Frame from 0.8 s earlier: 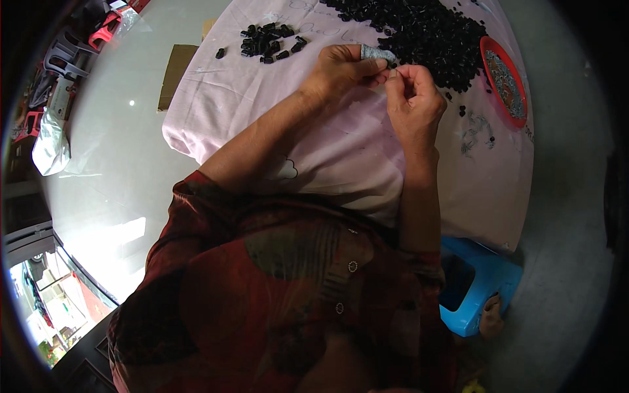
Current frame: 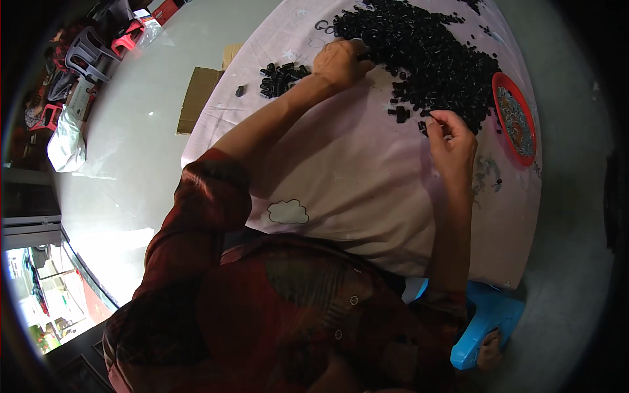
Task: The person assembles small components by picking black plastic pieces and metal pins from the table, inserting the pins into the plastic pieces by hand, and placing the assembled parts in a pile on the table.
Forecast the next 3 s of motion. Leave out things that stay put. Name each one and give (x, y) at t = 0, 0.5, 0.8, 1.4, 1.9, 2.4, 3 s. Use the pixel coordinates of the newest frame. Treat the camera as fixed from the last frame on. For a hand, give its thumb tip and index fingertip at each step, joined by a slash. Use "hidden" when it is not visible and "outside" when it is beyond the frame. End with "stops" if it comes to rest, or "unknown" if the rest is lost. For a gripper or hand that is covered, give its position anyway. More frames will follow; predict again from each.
small black plastic piece: hidden (405, 94) (406, 99) (406, 106) (409, 106) (407, 109) hidden
thin metal pin: (427, 116) (436, 120) (422, 107) (412, 111) hidden hidden hidden
left hand: (374, 63)/(371, 56) (396, 89)/(396, 92) (396, 97)/(396, 104) (398, 100)/(400, 106) (401, 103)/(401, 107) (401, 105)/(401, 112) (401, 117)/(404, 127)
right hand: (433, 120)/(433, 114) (445, 117)/(445, 117) (431, 113)/(430, 99) (422, 113)/(425, 105) (414, 116)/(417, 107) (410, 118)/(413, 109) (402, 129)/(409, 118)

